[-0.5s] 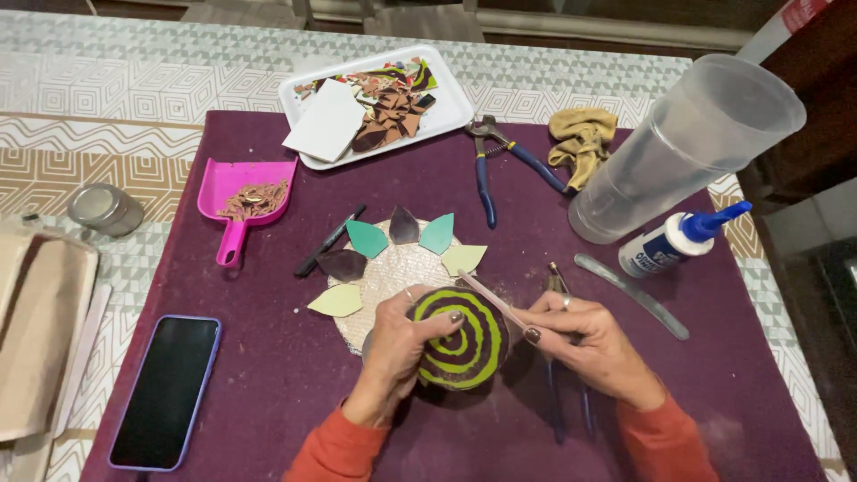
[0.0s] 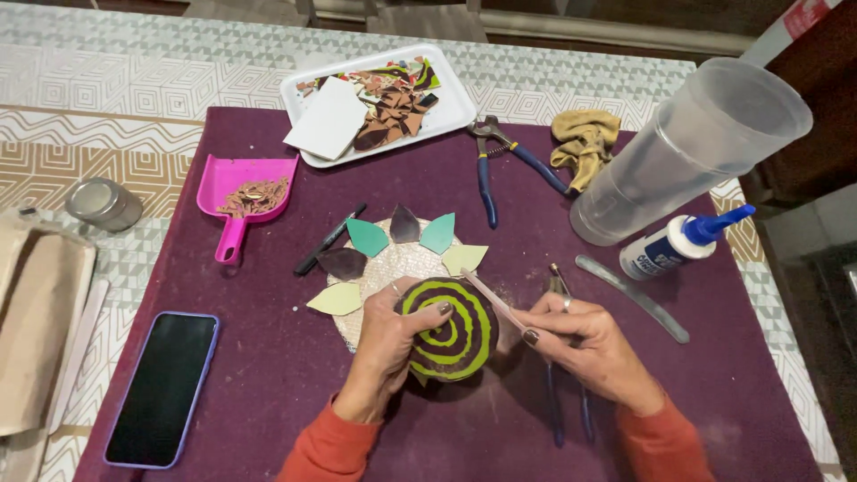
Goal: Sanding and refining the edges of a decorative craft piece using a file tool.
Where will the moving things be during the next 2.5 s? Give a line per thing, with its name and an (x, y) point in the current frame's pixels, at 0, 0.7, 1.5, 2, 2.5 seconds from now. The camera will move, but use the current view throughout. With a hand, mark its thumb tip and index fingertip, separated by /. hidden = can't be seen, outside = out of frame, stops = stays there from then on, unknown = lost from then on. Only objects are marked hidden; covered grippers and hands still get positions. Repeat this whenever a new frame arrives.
green and dark spiral disc: (447, 329) (438, 313) (407, 281) stops
pale pink file: (501, 304) (494, 297) (543, 264) (539, 274) (531, 300)
left hand: (445, 309)/(442, 290) (431, 293)/(426, 275) (381, 272)/(372, 245) (385, 274)/(369, 241) (388, 277)/(369, 242)
right hand: (530, 337)/(511, 313) (519, 331)/(502, 306) (551, 292)/(556, 267) (536, 301)/(548, 275) (521, 307)/(538, 278)

